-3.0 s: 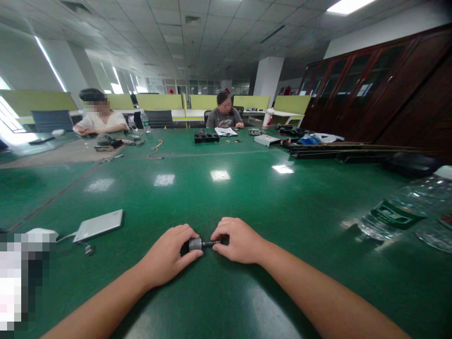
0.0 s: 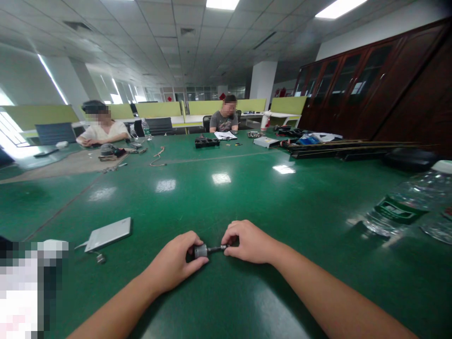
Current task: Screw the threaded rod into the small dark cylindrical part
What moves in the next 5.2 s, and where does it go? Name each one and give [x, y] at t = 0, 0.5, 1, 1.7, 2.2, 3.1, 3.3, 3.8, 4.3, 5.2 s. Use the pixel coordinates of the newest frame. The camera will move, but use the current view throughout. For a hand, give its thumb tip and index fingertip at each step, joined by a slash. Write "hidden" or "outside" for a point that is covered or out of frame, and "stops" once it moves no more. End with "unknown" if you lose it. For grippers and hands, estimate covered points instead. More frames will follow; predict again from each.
small dark cylindrical cap with spring: [232, 242] [238, 240] [225, 245] [226, 249] [226, 249] [227, 249] [227, 249] [229, 248] [232, 244] [236, 239]
right hand: [226, 253]/[223, 249] [231, 251]/[228, 246] [215, 254]/[212, 249] [217, 258]/[212, 253] [217, 258]/[214, 254] [217, 257]/[213, 253] [218, 258]/[214, 254] [221, 257]/[217, 253] [225, 252]/[220, 250] [229, 246]/[225, 244]

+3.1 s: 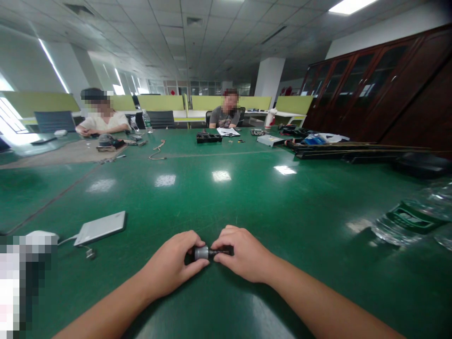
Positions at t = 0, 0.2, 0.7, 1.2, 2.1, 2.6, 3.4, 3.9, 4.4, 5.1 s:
small dark cylindrical cap with spring: [226, 250] [226, 251] [229, 250] [232, 246] [237, 240] [225, 249] [225, 249] [226, 249] [227, 250] [233, 245]
right hand: [215, 259]/[211, 255] [217, 260]/[213, 255] [220, 259]/[216, 254] [224, 254]/[219, 252] [229, 248]/[225, 246] [214, 258]/[210, 254] [214, 258]/[210, 253] [216, 258]/[212, 253] [218, 258]/[214, 253] [226, 253]/[222, 249]

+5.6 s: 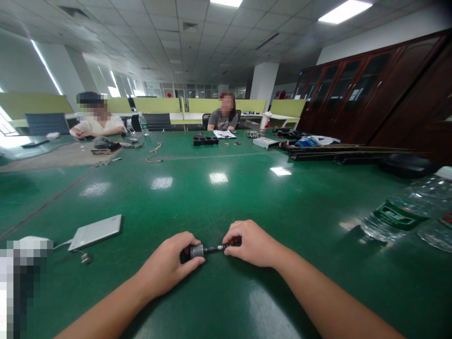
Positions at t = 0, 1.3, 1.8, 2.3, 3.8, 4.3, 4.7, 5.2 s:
small dark cylindrical cap with spring: [234, 242] [224, 250] [226, 249] [233, 245] [224, 252] [224, 252] [226, 252] [228, 250]
right hand: [226, 252]/[223, 248] [214, 259]/[209, 254] [217, 260]/[213, 254] [227, 254]/[223, 250] [214, 261]/[207, 255] [214, 261]/[210, 256] [217, 262]/[211, 256] [219, 262]/[216, 256]

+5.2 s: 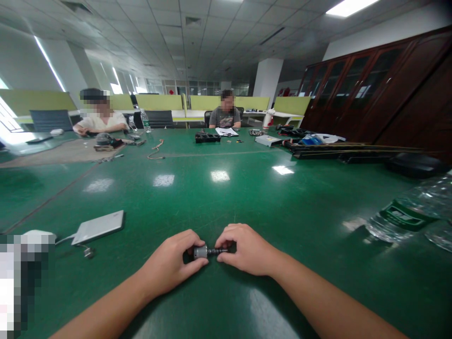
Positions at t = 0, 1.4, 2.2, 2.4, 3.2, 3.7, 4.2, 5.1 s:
small dark cylindrical cap with spring: [229, 248] [234, 240] [225, 248] [224, 249] [221, 246] [224, 249] [226, 248] [231, 243]
right hand: [220, 259]/[217, 253] [226, 248]/[223, 245] [215, 259]/[209, 252] [214, 257]/[208, 252] [211, 256]/[208, 252] [214, 258]/[210, 253] [218, 257]/[213, 252] [223, 250]/[219, 248]

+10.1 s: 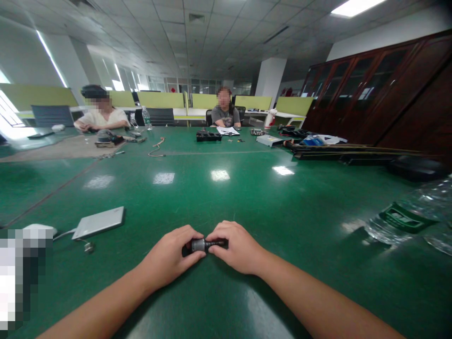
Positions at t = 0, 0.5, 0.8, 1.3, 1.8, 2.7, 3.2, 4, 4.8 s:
small dark cylindrical cap with spring: [221, 243] [221, 244] [221, 245] [223, 243] [224, 243] [227, 239] [232, 230] [221, 241] [223, 240]
right hand: [209, 251]/[205, 245] [211, 252]/[207, 247] [210, 252]/[208, 247] [213, 252]/[210, 248] [214, 252]/[211, 249] [217, 244]/[213, 242] [227, 235]/[221, 232] [209, 248]/[205, 243] [213, 246]/[207, 243]

